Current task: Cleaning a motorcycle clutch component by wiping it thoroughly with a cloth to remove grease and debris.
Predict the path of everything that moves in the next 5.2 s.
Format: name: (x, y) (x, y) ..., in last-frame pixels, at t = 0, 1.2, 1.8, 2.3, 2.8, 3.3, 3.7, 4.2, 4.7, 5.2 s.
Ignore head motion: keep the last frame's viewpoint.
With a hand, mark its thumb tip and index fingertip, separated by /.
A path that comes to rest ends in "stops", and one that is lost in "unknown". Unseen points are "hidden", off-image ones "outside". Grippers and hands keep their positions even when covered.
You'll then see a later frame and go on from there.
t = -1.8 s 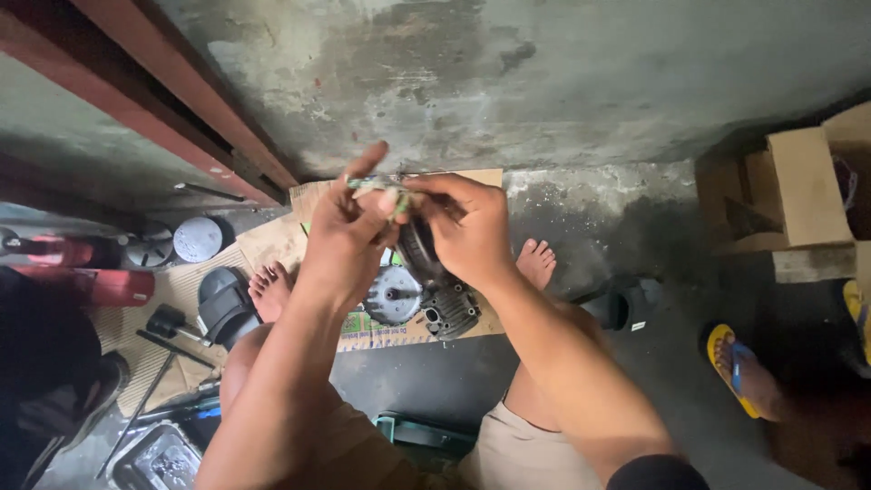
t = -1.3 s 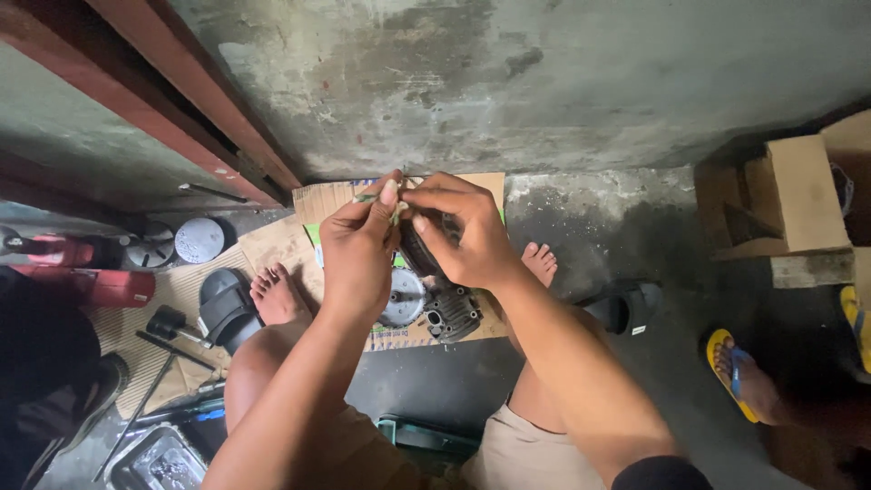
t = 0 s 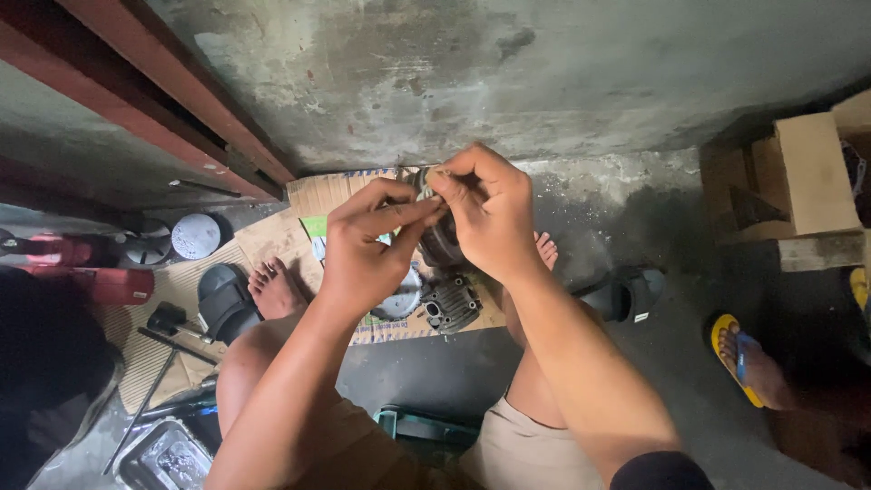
round metal clutch assembly: (435, 237) (466, 232) (461, 212) (429, 228) (414, 233) (400, 232) (394, 228) (349, 191) (343, 202) (342, 209)
stained beige cloth: (427, 184) (458, 204) (460, 183) (440, 200) (428, 195) (392, 173) (395, 176) (518, 108) (383, 172) (386, 194)
left hand: (427, 210)/(441, 197) (453, 211)/(435, 218) (388, 180)/(380, 207) (377, 207)/(370, 218) (380, 203)/(399, 178) (364, 198)/(402, 180) (379, 200)/(398, 179) (280, 170)/(339, 146) (275, 189)/(338, 129) (297, 210)/(337, 127)
right hand: (433, 169)/(434, 183) (483, 178)/(475, 191) (549, 157)/(531, 172) (518, 171)/(501, 164) (481, 173)/(471, 167) (418, 157)/(426, 132) (397, 181)/(401, 183) (546, 115)/(520, 116) (405, 189)/(400, 176) (387, 209)/(379, 228)

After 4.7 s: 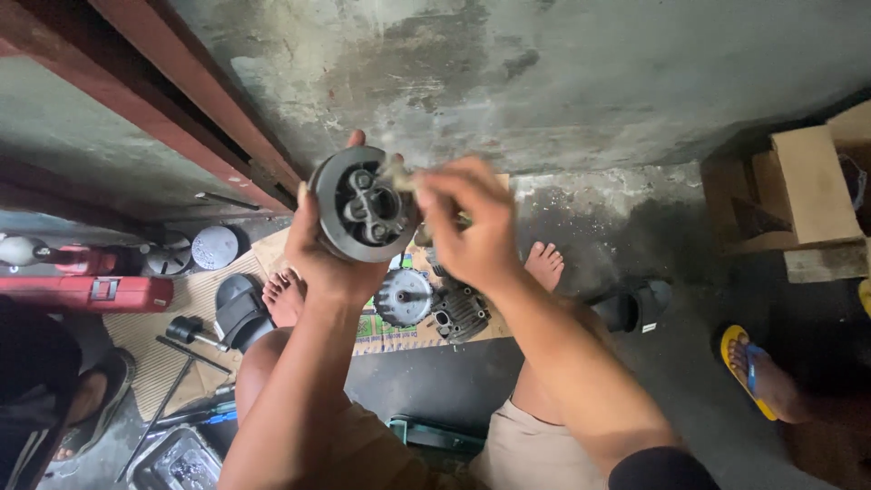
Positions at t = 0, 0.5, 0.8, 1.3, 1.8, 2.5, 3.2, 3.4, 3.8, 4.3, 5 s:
round metal clutch assembly: (365, 204) (364, 211) (359, 216) (403, 248) (394, 247) (368, 244) (362, 240) (383, 252) (386, 246) (399, 250) (395, 251)
stained beige cloth: (401, 177) (404, 197) (458, 171) (433, 147) (466, 165) (424, 176) (449, 156) (451, 174) (451, 194) (449, 184) (465, 164)
left hand: (306, 192)/(361, 138) (325, 210)/(360, 137) (296, 202)/(370, 147) (357, 241)/(409, 207) (365, 239)/(412, 188) (321, 234)/(369, 195) (314, 259)/(390, 164) (347, 279)/(412, 194) (347, 241)/(403, 191) (360, 240)/(419, 207) (349, 247)/(399, 223)
right hand: (422, 192)/(417, 181) (405, 211)/(397, 229) (483, 148)/(481, 137) (453, 167)/(476, 116) (465, 149)/(484, 133) (475, 173)/(458, 129) (446, 171)/(466, 203) (437, 170)/(453, 187) (441, 168)/(434, 178) (431, 162)/(429, 189) (460, 151)/(449, 130)

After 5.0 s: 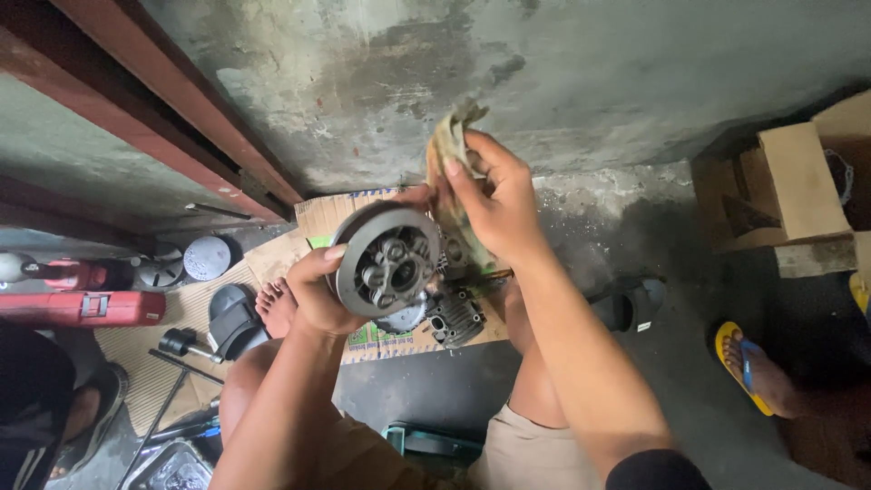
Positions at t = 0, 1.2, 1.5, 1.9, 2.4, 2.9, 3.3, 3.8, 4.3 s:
round metal clutch assembly: (386, 259) (353, 218) (325, 214) (322, 222) (327, 228) (337, 223) (338, 222) (291, 214) (312, 232)
stained beige cloth: (453, 170) (443, 180) (349, 191) (326, 190) (342, 205) (411, 186) (358, 190) (348, 203) (387, 210)
left hand: (339, 256)/(389, 230) (305, 203)/(345, 167) (270, 193)/(314, 169) (271, 211)/(298, 181) (305, 227)/(334, 160) (307, 220)/(333, 161) (313, 217)/(334, 163) (219, 211)/(300, 147) (242, 228)/(327, 150)
right hand: (447, 157)/(436, 136) (421, 165)/(426, 173) (341, 271)/(329, 225) (336, 293)/(322, 197) (356, 236)/(334, 189) (416, 172)/(424, 136) (373, 215)/(352, 199) (365, 232)/(347, 227) (382, 219)/(370, 207)

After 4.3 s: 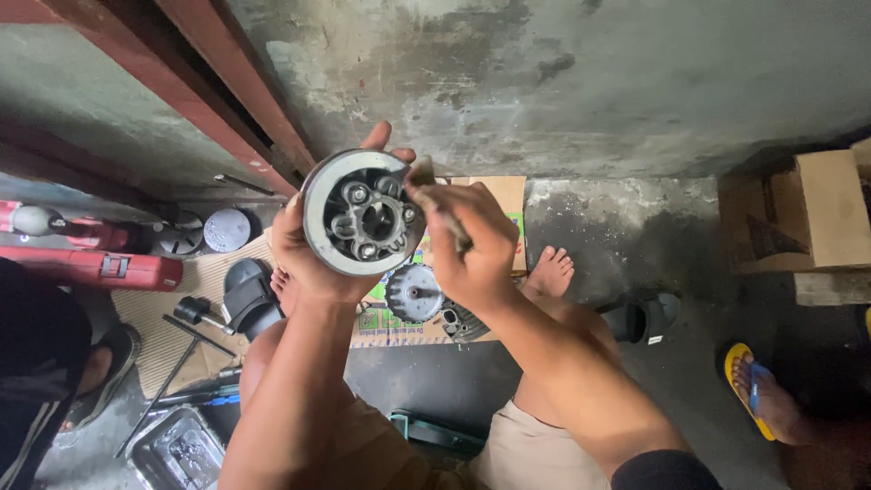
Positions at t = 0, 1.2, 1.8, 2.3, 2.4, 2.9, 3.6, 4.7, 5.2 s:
round metal clutch assembly: (362, 214) (379, 208) (405, 214) (416, 211) (425, 216) (415, 227) (423, 192) (401, 208) (409, 219)
stained beige cloth: (435, 199) (428, 181) (465, 187) (468, 205) (466, 210) (466, 223) (470, 211) (447, 225) (445, 216)
left hand: (297, 203)/(383, 132) (327, 170)/(379, 134) (364, 180)/(390, 163) (373, 175)/(440, 144) (384, 187)/(443, 153) (386, 187)/(430, 168) (413, 181)/(402, 171) (396, 191)/(393, 183) (384, 178)/(406, 198)
right hand: (431, 208)/(418, 194) (452, 202)/(439, 171) (467, 227)/(462, 181) (480, 201)/(486, 170) (478, 205)/(478, 170) (466, 203)/(461, 201) (477, 162)/(469, 174) (448, 187)/(442, 177) (435, 188)/(450, 199)

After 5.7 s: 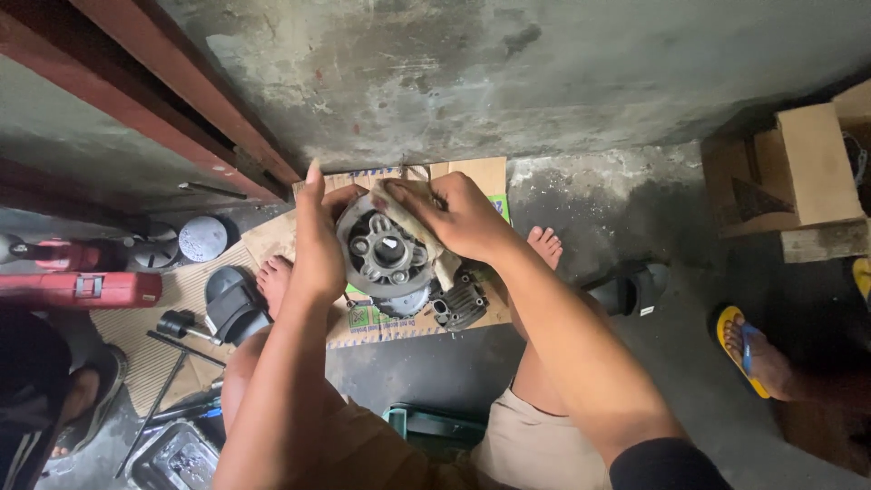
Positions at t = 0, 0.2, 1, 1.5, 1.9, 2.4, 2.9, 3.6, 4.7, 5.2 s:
round metal clutch assembly: (386, 245) (376, 207) (352, 195) (360, 210) (363, 210) (374, 216) (351, 169) (360, 247) (338, 219) (341, 222)
stained beige cloth: (419, 229) (427, 200) (411, 207) (409, 210) (408, 213) (415, 203) (409, 195) (396, 221) stops
left hand: (318, 177)/(376, 202) (286, 158)/(343, 182) (346, 183)/(333, 166) (305, 178)/(332, 185) (325, 175)/(330, 202) (331, 172)/(361, 172) (358, 181)/(317, 146) (386, 255)/(347, 182) (302, 165)/(322, 208) (293, 168)/(312, 211)
right hand: (399, 193)/(431, 231) (416, 165)/(435, 220) (394, 177)/(404, 215) (394, 187)/(401, 228) (399, 181)/(413, 228) (408, 172)/(408, 195) (409, 159)/(404, 184) (373, 206)/(388, 226) (371, 207)/(374, 229) (374, 194)/(384, 216)

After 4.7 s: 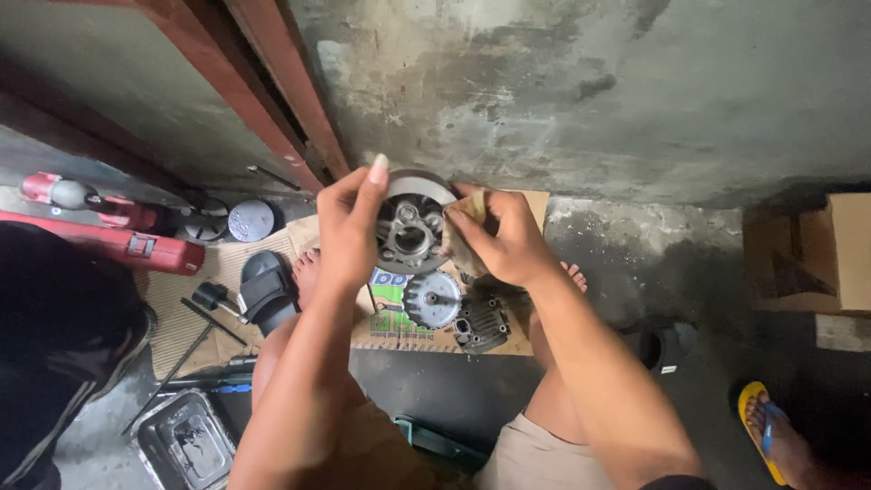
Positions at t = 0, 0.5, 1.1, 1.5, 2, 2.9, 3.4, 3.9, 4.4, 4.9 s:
round metal clutch assembly: (411, 222) (411, 225) (421, 234) (409, 206) (396, 207) (347, 212) (348, 215) (356, 177) (418, 204) (370, 168)
stained beige cloth: (464, 231) (461, 234) (459, 212) (458, 210) (450, 198) (373, 168) (353, 167) (400, 163) (449, 161) (408, 184)
left hand: (392, 168)/(399, 209) (380, 169)/(387, 210) (417, 183)/(415, 201) (367, 160)/(378, 152) (419, 214)/(384, 183) (352, 192)/(330, 179) (375, 214)/(344, 178) (349, 161)/(336, 154) (452, 208)/(417, 172) (354, 149)/(358, 151)
right hand: (442, 216)/(439, 236) (446, 205)/(449, 226) (444, 190)/(454, 218) (448, 170)/(450, 209) (432, 163)/(437, 203) (393, 178)/(385, 171) (396, 225)/(350, 171) (412, 218)/(403, 173) (478, 210)/(433, 154) (415, 229)/(407, 197)

